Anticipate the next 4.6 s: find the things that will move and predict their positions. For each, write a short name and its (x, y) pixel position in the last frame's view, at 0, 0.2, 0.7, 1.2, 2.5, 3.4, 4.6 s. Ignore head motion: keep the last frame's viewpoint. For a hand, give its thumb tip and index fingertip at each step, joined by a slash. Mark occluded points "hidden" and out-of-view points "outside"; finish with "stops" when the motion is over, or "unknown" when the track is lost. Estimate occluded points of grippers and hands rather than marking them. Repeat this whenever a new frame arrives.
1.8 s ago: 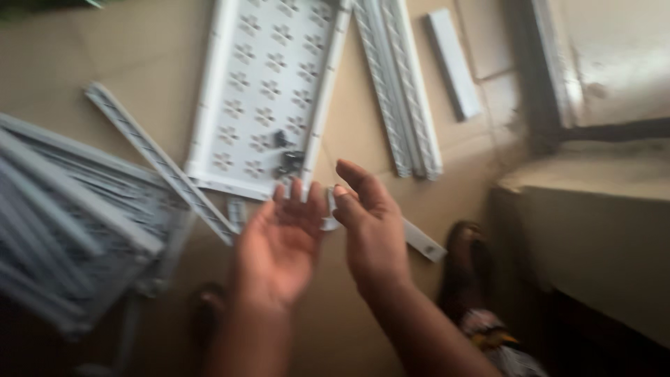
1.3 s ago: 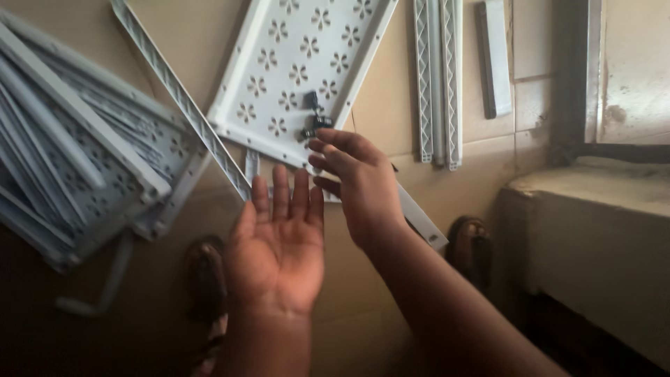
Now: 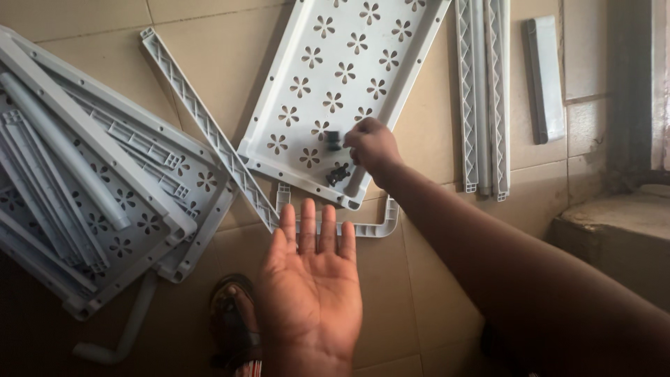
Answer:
bunch of small black caster wheels: (337, 157) (325, 149) (341, 149) (299, 149) (373, 155) (460, 148) (511, 125)
left hand: (272, 234)/(290, 203) (270, 235)/(289, 205) (264, 235)/(285, 204) (270, 241)/(294, 211) (259, 238)/(276, 208) (279, 237)/(299, 195) (268, 216)/(299, 180)
right hand: (345, 141)/(347, 140) (323, 170)/(330, 152) (335, 125)/(334, 139) (297, 160)/(303, 143) (382, 112)/(358, 130) (465, 126)/(456, 123) (502, 133)/(516, 121)

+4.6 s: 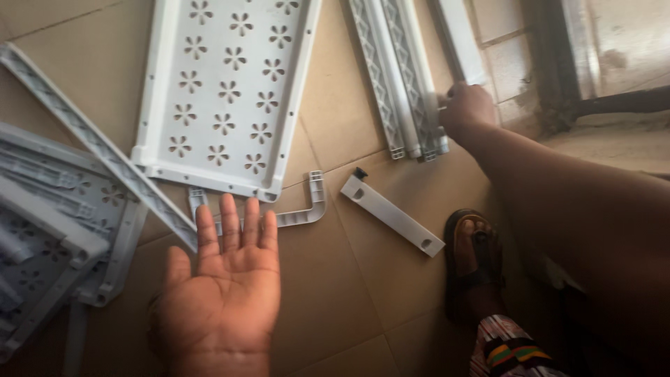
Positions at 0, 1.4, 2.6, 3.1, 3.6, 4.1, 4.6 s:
bunch of small black caster wheels: (445, 103) (465, 123) stops
grey flower-perforated tray: (230, 82) (239, 93) (267, 87) (262, 87) (262, 89) (270, 84) (270, 84)
long grey lattice pole: (98, 147) (98, 147) (98, 147) (98, 147) (98, 147) (98, 147) (141, 156)
left hand: (175, 246)/(210, 200) (131, 277)/(165, 219) (134, 290)/(164, 238) (128, 291)/(157, 237) (123, 292)/(152, 232) (84, 311)/(117, 244) (69, 331)/(103, 268)
right hand: (441, 112)/(453, 97) (270, 168)/(265, 149) (344, 147)/(349, 138) (342, 139)/(344, 125) (340, 136)/(345, 102) (218, 178)/(207, 149) (190, 203)/(165, 169)

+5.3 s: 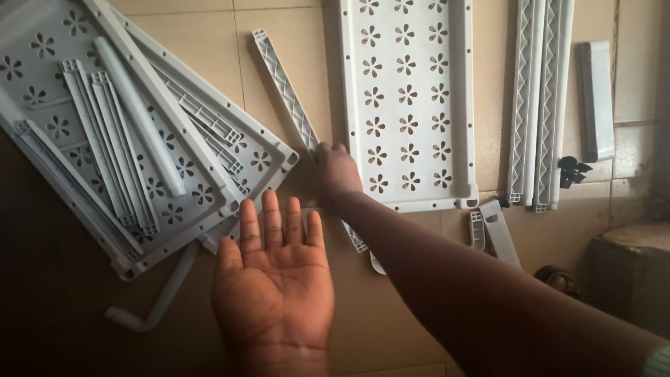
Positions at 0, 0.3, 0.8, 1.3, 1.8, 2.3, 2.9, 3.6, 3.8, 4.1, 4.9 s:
long grey lattice pole: (310, 139) (322, 121) (385, 120) (462, 108) outside (595, 56) (507, 75) (510, 71) (510, 73) (507, 75) (504, 86)
left hand: (220, 242)/(249, 198) (244, 217)/(268, 193) (372, 209)/(377, 206) (420, 208)/(423, 183) (639, 183)/(619, 169) (578, 178)/(546, 150) (501, 171)/(483, 150) (487, 160)/(477, 152) (491, 151)/(484, 157) (496, 173)/(482, 167) (374, 174)/(362, 166)
right hand: (315, 164)/(318, 154) (322, 143)/(326, 129) (382, 118)/(359, 109) (508, 205)/(477, 173) outside/(649, 217) (657, 268)/(638, 205) outside outside outside outside outside/(642, 202)

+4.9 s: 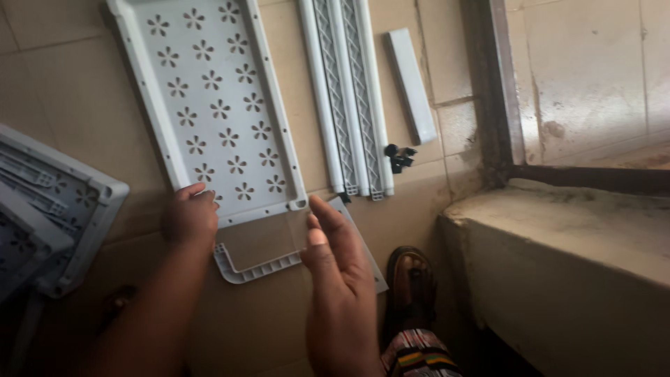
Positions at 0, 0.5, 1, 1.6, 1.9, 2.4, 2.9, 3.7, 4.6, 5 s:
grey flower-perforated tray: (58, 199) (38, 192) (41, 181) (68, 163) (78, 159) (104, 174) stops
grey flower-perforated tray: (21, 241) (21, 241) outside outside outside outside stops
bunch of three short grey ribbed poles: outside outside outside outside outside outside outside outside (63, 280) (139, 248)
left hand: (212, 197)/(204, 191) (116, 199)/(98, 203) (123, 194)/(107, 200) (166, 189)/(152, 196) (165, 181)/(157, 194) (28, 197)/(13, 197) (37, 207)/outside (52, 203)/(29, 216) (190, 286)/(206, 285) (209, 288)/(227, 278)
right hand: (318, 234)/(310, 203) (269, 237)/(267, 208) (200, 253)/(206, 215) (190, 259)/(198, 226) (194, 264)/(200, 233) (195, 265)/(203, 232) (189, 277)/(198, 244) (198, 280)/(207, 251) (207, 265)/(215, 238) (211, 268)/(240, 236)

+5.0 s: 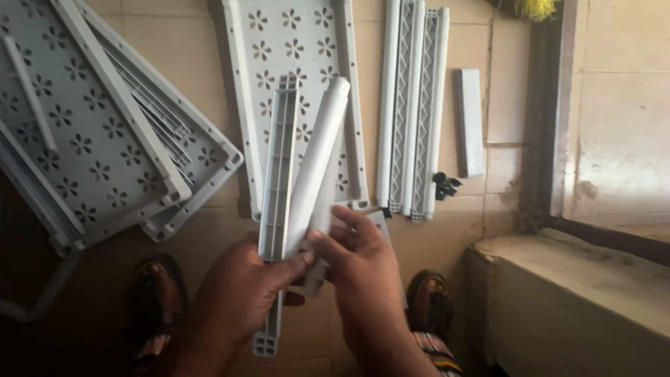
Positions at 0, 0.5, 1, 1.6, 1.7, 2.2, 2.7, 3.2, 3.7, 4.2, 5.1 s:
bunch of three short grey ribbed poles: (298, 194) (254, 190) (270, 181) (308, 175) (302, 163) (296, 175) (325, 147) (457, 118) (540, 108) (515, 109) (517, 91)
left hand: (307, 250)/(313, 246) (272, 220)/(284, 216) (275, 227)/(295, 220) (299, 216)/(307, 229) (266, 194)/(288, 211) (259, 210)/(301, 217) (255, 189)/(302, 190) (366, 143)/(371, 145) (378, 109)/(389, 116) (397, 102)/(407, 110) (382, 111)/(390, 120)
right hand: (317, 231)/(330, 209) (307, 231)/(298, 243) (302, 226)/(298, 199) (316, 222)/(316, 212) (305, 222)/(309, 209) (275, 240)/(297, 215) (312, 203)/(315, 196) (432, 172)/(440, 160) (511, 154)/(526, 147) (497, 153)/(519, 143) (496, 143)/(504, 118)

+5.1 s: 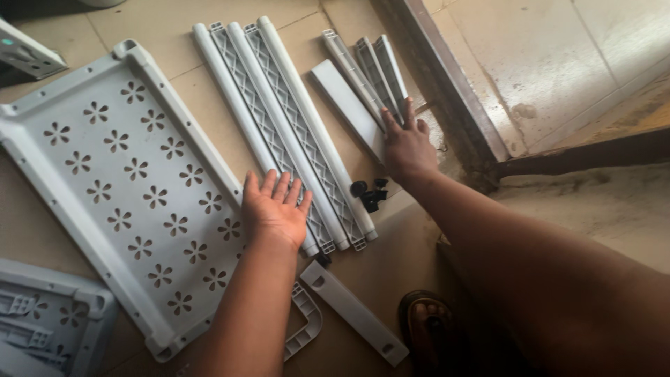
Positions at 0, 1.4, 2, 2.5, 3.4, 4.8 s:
grey flower-perforated tray: outside outside outside outside outside (86, 272)
bunch of three short grey ribbed poles: (373, 82) (410, 108) stops
left hand: (249, 176)/(275, 173) (112, 238)/(167, 216) (39, 359)/(21, 372) (36, 362)/(23, 371) outside outside
right hand: (387, 138)/(381, 109) (270, 170)/(261, 149) (33, 335)/(43, 311) (35, 343)/(48, 325) (89, 328)/(95, 304) (211, 268)/(212, 255)

